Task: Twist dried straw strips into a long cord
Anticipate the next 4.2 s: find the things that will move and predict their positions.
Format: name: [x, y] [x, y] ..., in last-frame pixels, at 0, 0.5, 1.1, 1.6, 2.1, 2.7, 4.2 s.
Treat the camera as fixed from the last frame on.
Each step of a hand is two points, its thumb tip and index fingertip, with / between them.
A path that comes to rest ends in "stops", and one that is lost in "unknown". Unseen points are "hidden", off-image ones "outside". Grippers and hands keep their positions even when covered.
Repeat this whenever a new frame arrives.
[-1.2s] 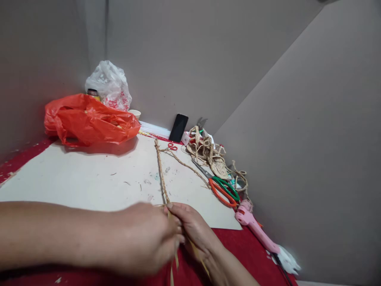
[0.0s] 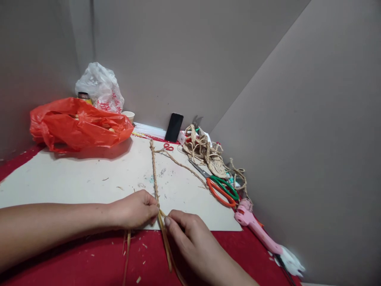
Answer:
left hand: [159, 213]/[155, 224] [164, 216]/[153, 222] [163, 216]/[156, 224] [144, 231]/[148, 232] [161, 244]/[155, 251] [158, 212]/[156, 224] [169, 217]/[157, 223]
right hand: [166, 218]/[168, 237] [154, 261]/[163, 279] [159, 208]/[165, 227] [154, 210]/[162, 228] [154, 213]/[155, 224] [159, 212]/[159, 224] [168, 212]/[164, 211]

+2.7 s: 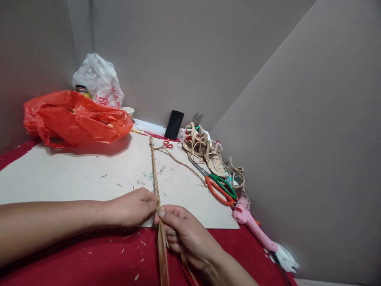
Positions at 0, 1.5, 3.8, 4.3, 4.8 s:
braided straw cord with loose strips: [157, 195] [157, 194] [156, 179] [141, 155] [147, 158]
left hand: [157, 209]/[156, 221] [169, 215]/[156, 221] [162, 191]/[162, 206] [143, 158]/[139, 166] [147, 163]/[144, 175]
right hand: [159, 210]/[159, 222] [169, 210]/[163, 208] [156, 194]/[154, 219] [159, 189]/[155, 186] [152, 138]/[154, 139]

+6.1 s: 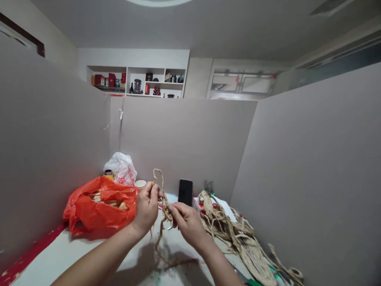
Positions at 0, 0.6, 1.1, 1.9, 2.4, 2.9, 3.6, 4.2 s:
braided straw cord with loose strips: [164, 203] [164, 204] [164, 213] [163, 217] [161, 214] [159, 216] [158, 219] [194, 185]
left hand: [158, 186]/[160, 195] [162, 192]/[162, 201] [163, 199]/[164, 205] [160, 191]/[163, 196] [160, 193]/[162, 198] [154, 186]/[155, 191] [155, 188]/[157, 194] [152, 186]/[149, 190]
right hand: [169, 206]/[170, 222] [167, 213]/[164, 218] [167, 215]/[167, 224] [167, 210]/[167, 213] [166, 220]/[164, 222] [176, 236]/[173, 235] [174, 243]/[171, 249] [244, 188]/[253, 190]

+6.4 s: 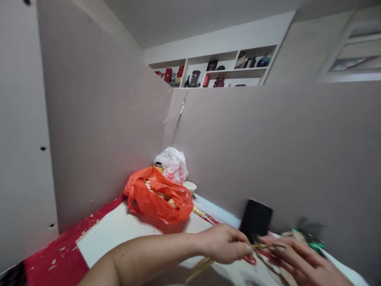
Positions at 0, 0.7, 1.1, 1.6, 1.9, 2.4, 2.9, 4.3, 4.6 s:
braided straw cord with loose strips: [262, 248] [271, 261] [266, 261] [257, 262] [269, 275] [272, 279] outside [225, 249] [227, 250]
left hand: [249, 248]/[252, 258] [264, 269]/[272, 282] [249, 266]/[264, 269] [254, 282]/[266, 277] [249, 280]/[254, 283] outside outside [232, 254]/[232, 256] [229, 251]/[229, 256]
right hand: [273, 242]/[267, 239] [298, 266]/[293, 266] [283, 260]/[277, 258] [256, 264]/[253, 261] [268, 266]/[277, 280] [276, 267]/[291, 285] [305, 268]/[318, 283] [220, 225]/[221, 229] [230, 237]/[235, 249]

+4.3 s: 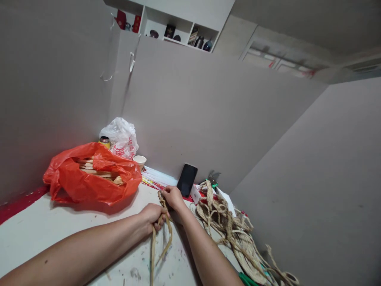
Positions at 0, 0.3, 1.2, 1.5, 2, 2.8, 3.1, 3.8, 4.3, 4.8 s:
right hand: [162, 191]/[163, 194] [169, 200]/[171, 209] [162, 213]/[168, 219] [164, 217]/[168, 220] [167, 219]/[171, 226] [161, 225]/[159, 236] [162, 227]/[167, 244] [166, 210]/[167, 218] [166, 208]/[167, 222] [164, 212]/[168, 221]

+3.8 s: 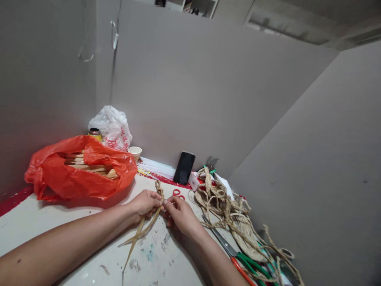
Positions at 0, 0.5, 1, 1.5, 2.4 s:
left hand: [165, 204]/[163, 203] [164, 205]/[164, 202] [164, 208]/[166, 207] [161, 215]/[159, 221] [166, 208]/[161, 216]
right hand: [163, 200]/[164, 208] [162, 198]/[165, 212] [161, 202]/[165, 211] [159, 204]/[169, 215] [161, 212]/[161, 219]

